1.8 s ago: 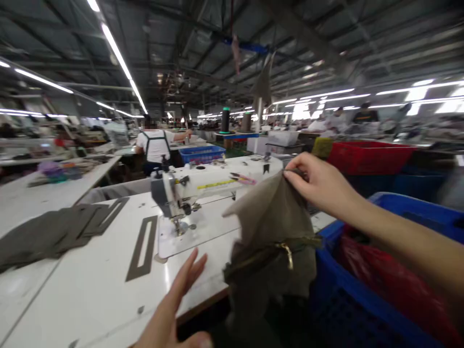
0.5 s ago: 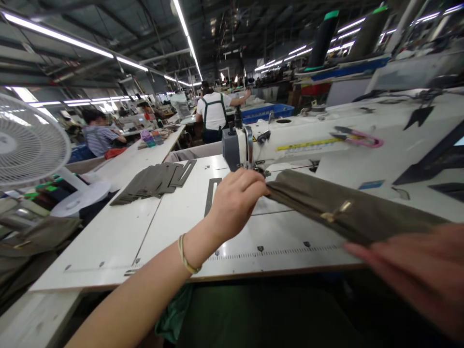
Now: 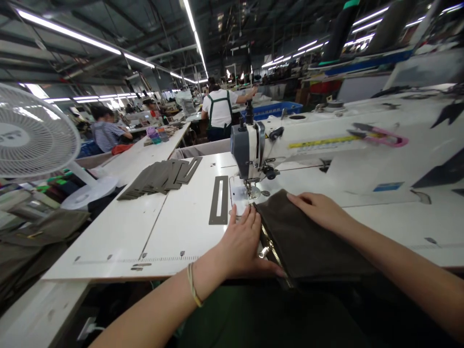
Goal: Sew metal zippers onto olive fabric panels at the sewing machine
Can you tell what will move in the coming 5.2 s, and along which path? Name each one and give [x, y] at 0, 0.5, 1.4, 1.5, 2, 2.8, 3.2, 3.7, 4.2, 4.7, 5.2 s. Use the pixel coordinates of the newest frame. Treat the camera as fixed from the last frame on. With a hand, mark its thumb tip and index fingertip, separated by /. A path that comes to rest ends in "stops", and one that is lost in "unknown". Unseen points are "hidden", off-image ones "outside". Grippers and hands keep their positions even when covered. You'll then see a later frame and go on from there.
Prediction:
olive fabric panel with metal zipper: [308, 242] [300, 234] [293, 233] [291, 232] [293, 235] [299, 229] [300, 223] [300, 224] [301, 224] [301, 223] [300, 228]
slotted olive zipper facing strip: [220, 199] [220, 199] [227, 234] [228, 234] [228, 247] [266, 229] [271, 221] [270, 224] [268, 223] [269, 219] [269, 226]
left hand: [289, 282]/[264, 213] [277, 268]/[259, 204] [238, 289]/[232, 231] [235, 284]/[229, 226] [223, 227]/[236, 213] [254, 222]/[260, 217] [251, 218]/[260, 208] [246, 220]/[257, 209] [251, 222]/[260, 209] [251, 214]/[265, 207] [250, 220]/[262, 210]
right hand: [289, 192]/[296, 205] [298, 189]/[297, 186] [269, 223]/[260, 207] [267, 222]/[257, 206] [267, 228]/[257, 210] [272, 228]/[260, 208] [264, 226]/[254, 203] [266, 225]/[256, 201] [267, 220]/[257, 199] [266, 221]/[257, 199] [267, 224]/[259, 209]

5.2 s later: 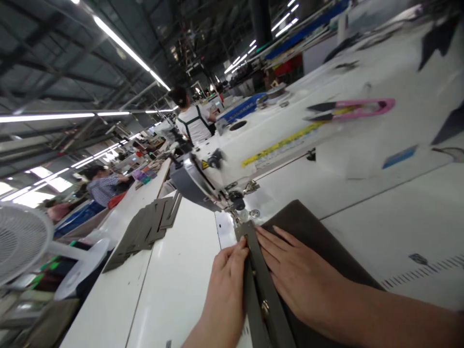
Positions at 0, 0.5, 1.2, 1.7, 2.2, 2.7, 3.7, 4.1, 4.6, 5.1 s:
olive fabric panel with metal zipper: [308, 266] [301, 271] [285, 238] [279, 236] [282, 240] [287, 240] [283, 238] [285, 234] [275, 216] [273, 209]
slotted olive zipper facing strip: [260, 290] [266, 293] [256, 257] [252, 257] [253, 261] [257, 260] [245, 246] [247, 242] [243, 225] [238, 224]
left hand: [242, 272]/[252, 251] [249, 265]/[253, 254] [245, 242]/[246, 233] [240, 240]/[245, 232] [236, 241]/[244, 232] [240, 239]/[244, 234] [238, 255]/[245, 246] [246, 254]/[247, 246] [236, 233]/[240, 230] [235, 238]/[241, 235]
right hand: [263, 272]/[249, 249] [276, 268]/[246, 247] [260, 240]/[238, 224] [260, 240]/[236, 223] [258, 240]/[238, 226] [258, 241]/[242, 228] [268, 293]/[253, 287] [271, 291]/[252, 289] [256, 254]/[245, 256] [243, 237]/[245, 234]

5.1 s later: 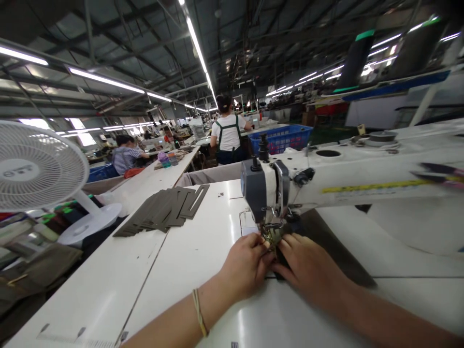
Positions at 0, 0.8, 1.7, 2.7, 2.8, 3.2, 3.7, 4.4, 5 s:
olive fabric panel with metal zipper: [323, 242] [313, 241] [324, 244] [318, 249] [317, 247] [320, 245] [318, 243] [321, 241] [315, 235]
slotted olive zipper facing strip: [274, 242] [283, 252] [285, 248] [283, 249] [285, 249] [284, 246] [278, 248] [279, 246] [276, 240]
left hand: [271, 255]/[274, 255] [271, 263]/[276, 255] [271, 259]/[281, 253] [274, 262]/[280, 255] [273, 262]/[279, 256] [273, 261]/[280, 256] [271, 271]/[278, 269] [272, 267]/[277, 267] [270, 253]/[273, 252]
right hand: [276, 257]/[277, 255] [285, 241]/[286, 248] [285, 230]/[286, 234] [283, 233]/[282, 238] [284, 233]/[283, 237] [284, 227]/[284, 232] [303, 276]/[281, 268] [301, 268]/[278, 262] [294, 253]/[282, 258]

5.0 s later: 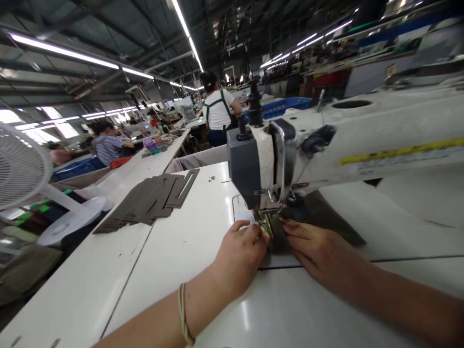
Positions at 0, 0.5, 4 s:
olive fabric panel with metal zipper: [318, 218] [313, 208] [349, 278]
slotted olive zipper facing strip: [272, 226] [270, 219] [314, 224]
left hand: [265, 242]/[268, 239] [262, 233]/[264, 235] [262, 241]/[265, 237]
right hand: [292, 241]/[279, 246] [287, 227]/[278, 235] [315, 207]/[317, 207]

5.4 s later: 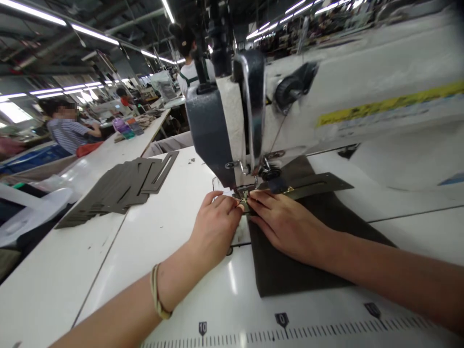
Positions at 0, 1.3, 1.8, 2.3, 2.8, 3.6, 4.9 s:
olive fabric panel with metal zipper: [308, 237] [281, 266] [316, 299] [291, 286] [307, 274] [315, 259] [306, 256]
slotted olive zipper facing strip: [296, 189] [256, 257] [281, 229] [259, 193] [255, 272] [267, 264] [257, 270]
left hand: [237, 216]/[242, 214] [235, 257]/[240, 250] [266, 247]/[269, 236] [233, 208]/[228, 206] [235, 282]/[241, 279] [245, 260]/[251, 240] [233, 235]/[243, 219]
right hand: [252, 216]/[244, 207] [284, 342]/[264, 290] [310, 259]/[315, 271] [178, 330]/[178, 307] unknown

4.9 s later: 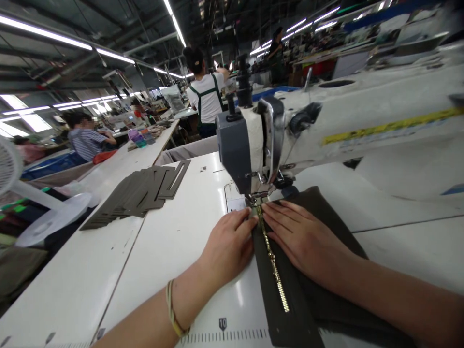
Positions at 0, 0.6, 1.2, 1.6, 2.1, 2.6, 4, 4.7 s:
olive fabric panel with metal zipper: [323, 256] [322, 256] [323, 246] [316, 236] [312, 232] [315, 229] [301, 206] [302, 209]
slotted olive zipper facing strip: [276, 269] [281, 267] [279, 255] [278, 249] [273, 245] [274, 242] [266, 220] [269, 220]
left hand: [250, 236]/[259, 221] [257, 236]/[267, 227] [255, 227]/[264, 220] [260, 239]/[267, 235] [257, 256]/[267, 237] [263, 250]/[269, 244] [253, 234]/[261, 222] [257, 230]/[265, 224]
right hand: [273, 228]/[262, 214] [276, 226]/[261, 213] [272, 218]/[258, 209] [278, 231]/[261, 216] [285, 260]/[265, 234] [282, 243]/[266, 229] [269, 206]/[264, 213] [263, 198]/[268, 201]

